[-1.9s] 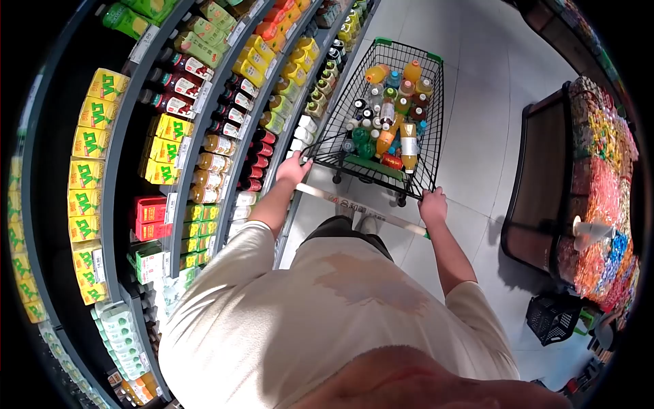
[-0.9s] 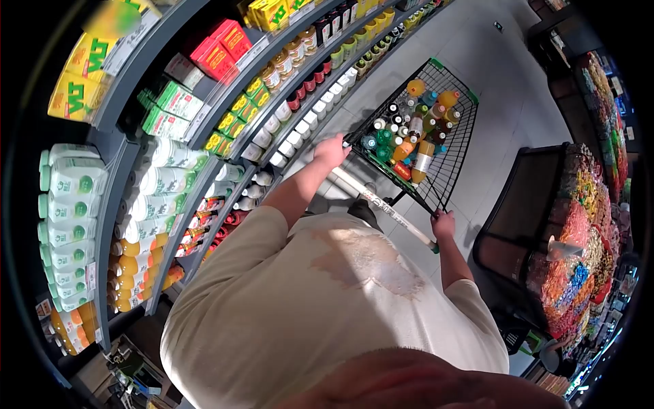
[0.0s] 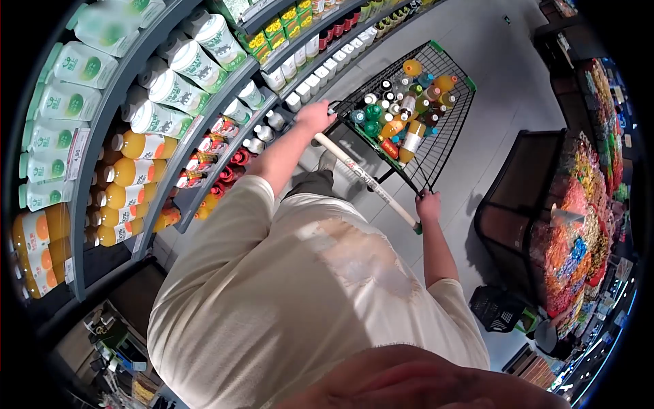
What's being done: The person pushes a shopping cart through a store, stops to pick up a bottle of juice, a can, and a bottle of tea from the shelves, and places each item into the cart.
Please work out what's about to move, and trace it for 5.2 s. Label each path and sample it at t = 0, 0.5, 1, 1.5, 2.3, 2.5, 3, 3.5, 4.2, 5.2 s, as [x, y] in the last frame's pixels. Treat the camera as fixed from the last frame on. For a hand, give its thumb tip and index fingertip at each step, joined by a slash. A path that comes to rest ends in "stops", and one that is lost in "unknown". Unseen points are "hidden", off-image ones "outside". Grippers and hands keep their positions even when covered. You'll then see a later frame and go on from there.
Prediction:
black wire shopping cart with green trim: [396, 129] [385, 162] [356, 186] [321, 211] [314, 245] [318, 254] [332, 257] [333, 262] [341, 255] [334, 258]
left hand: [336, 116]/[325, 107] [314, 159]/[304, 146] [285, 192]/[275, 183] [259, 211]/[252, 202] [246, 241]/[238, 230] [246, 248]/[239, 238] [265, 272]/[267, 254] [273, 301]/[265, 278] [262, 281]/[261, 266] [264, 284]/[262, 270]
right hand: [418, 198]/[422, 194] [403, 231]/[409, 227] [377, 260]/[383, 255] [351, 273]/[356, 268] [338, 295]/[343, 292] [340, 296]/[345, 293] [348, 297]/[355, 293] [350, 297]/[357, 293] stops

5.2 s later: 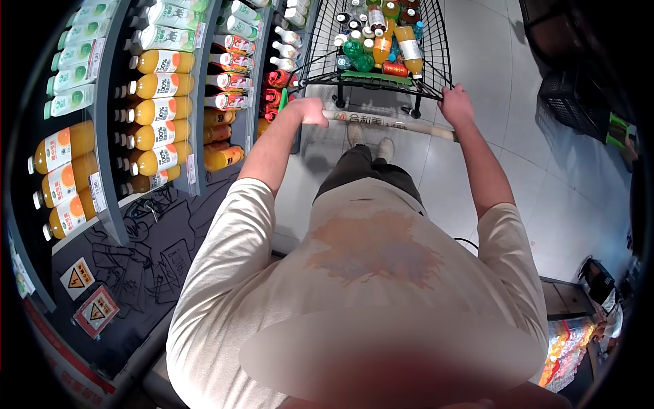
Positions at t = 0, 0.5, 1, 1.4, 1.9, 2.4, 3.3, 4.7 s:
black wire shopping cart with green trim: [376, 49] [378, 49] [368, 42] [368, 41] [372, 31] [373, 28] [366, 37] [367, 35]
left hand: [325, 128]/[319, 120] [326, 127]/[321, 120] [297, 85]/[288, 69] [293, 84]/[292, 77] [290, 65]/[292, 57] [292, 58]/[295, 51] [287, 65]/[290, 60] [289, 65]/[291, 59]
right hand: [442, 102]/[446, 95] [443, 103]/[447, 95] [446, 107]/[458, 91] [457, 110]/[457, 103] [459, 93]/[456, 87] [459, 85]/[457, 77] [454, 98]/[453, 92] [454, 93]/[456, 88]

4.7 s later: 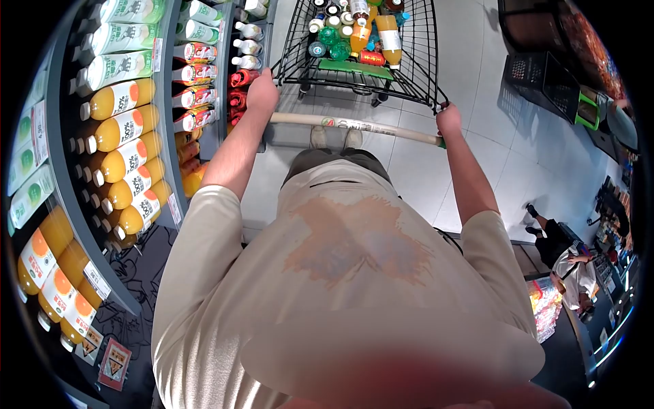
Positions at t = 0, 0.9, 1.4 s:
black wire shopping cart with green trim: [358, 51] [365, 34] [366, 36]
left hand: [270, 85]/[270, 77] [273, 64]/[275, 56] [277, 53]/[278, 48]
right hand: [441, 114]/[442, 106] [449, 95]/[447, 89] [450, 91]/[448, 88]

